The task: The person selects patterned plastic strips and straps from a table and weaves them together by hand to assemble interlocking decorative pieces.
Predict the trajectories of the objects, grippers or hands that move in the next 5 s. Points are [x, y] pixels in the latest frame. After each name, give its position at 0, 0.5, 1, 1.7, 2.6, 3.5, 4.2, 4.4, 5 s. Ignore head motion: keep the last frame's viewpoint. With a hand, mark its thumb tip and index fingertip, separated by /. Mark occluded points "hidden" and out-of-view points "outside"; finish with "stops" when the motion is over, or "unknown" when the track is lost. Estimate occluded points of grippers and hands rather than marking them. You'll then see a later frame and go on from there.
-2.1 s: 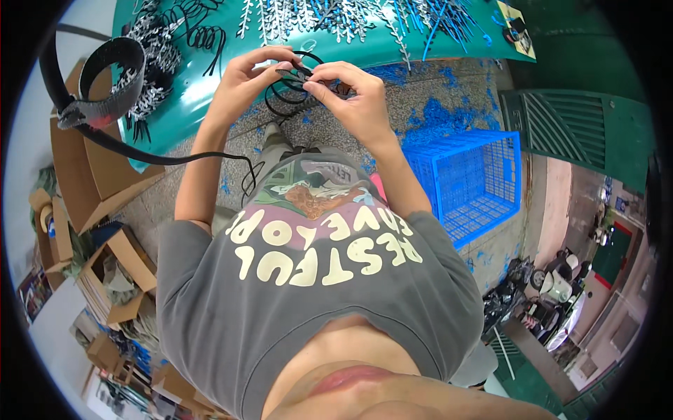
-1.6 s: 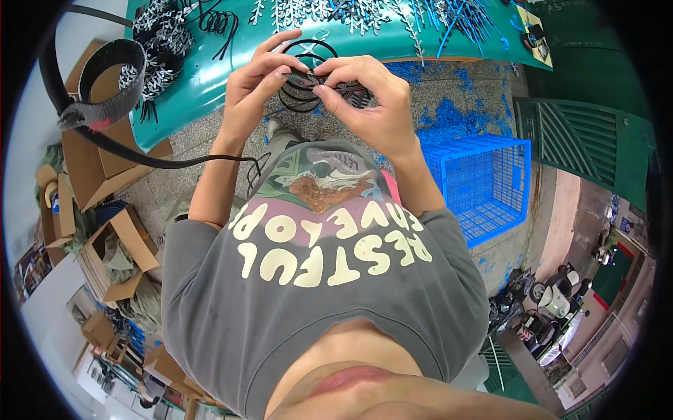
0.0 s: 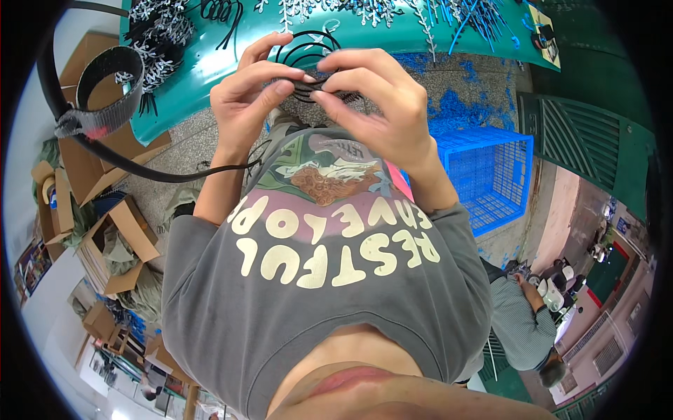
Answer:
black coiled strap: [309, 65] [292, 73] [300, 76] [296, 82] [308, 64] [312, 105] [313, 67] [322, 54] [300, 80]
leaf-patterned rhinestone strip: [318, 80] [315, 50] [309, 42] [309, 41] [336, 53] [321, 57] [316, 38] [329, 34] [322, 49]
left hand: [292, 88]/[299, 74] [273, 44]/[278, 34] [249, 41]/[260, 29] [266, 27]/[275, 5] [270, 50]/[267, 46] [260, 74]/[265, 67] [301, 40]/[299, 38] [297, 33]/[294, 32] [272, 50]/[261, 54]
right hand: [325, 96]/[333, 88] [340, 53]/outside [338, 42]/outside [323, 58]/[323, 55] [364, 60]/[369, 55] [345, 53]/[341, 43] [316, 42]/[318, 31] [352, 26]/[350, 13] [360, 57]/[357, 43]

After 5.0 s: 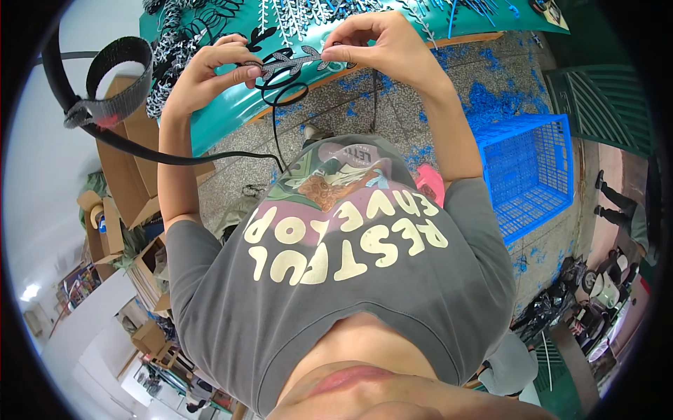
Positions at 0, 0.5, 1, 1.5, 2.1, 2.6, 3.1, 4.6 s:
black coiled strap: [285, 92] [287, 105] [294, 105] [296, 70] [296, 84] [300, 100] [292, 100] [294, 95]
leaf-patterned rhinestone strip: [298, 61] [289, 73] [281, 74] [288, 51] [299, 57] [290, 71] [288, 73] [295, 66]
left hand: [256, 72]/[250, 78] [252, 92]/[255, 87] [244, 91]/[255, 84] [269, 63]/[269, 62] [269, 73]/[267, 75] [264, 90]/[261, 92] [266, 93]/[265, 95] [259, 77]/[264, 72]
right hand: [330, 59]/[327, 47] [320, 62]/[321, 54] [303, 69]/[295, 62] [317, 35]/[323, 16] [332, 53]/[337, 50] [319, 62]/[322, 57] [307, 71]/[306, 62] [334, 69]/[339, 63]

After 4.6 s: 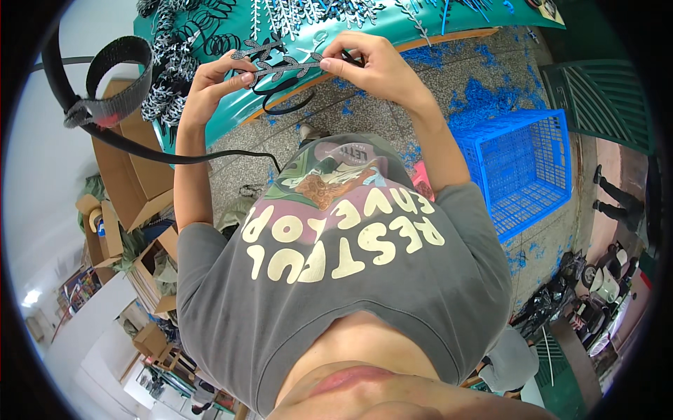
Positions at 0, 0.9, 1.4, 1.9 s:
black coiled strap: [284, 94] [289, 107] [302, 93] [309, 86]
left hand: [249, 78]/[254, 73] [256, 93]/[260, 85] [255, 53]/[259, 32] [276, 84]/[278, 73]
right hand: [322, 67]/[327, 61] [307, 77]/[309, 67] [298, 80]/[303, 72] [329, 56]/[324, 58]

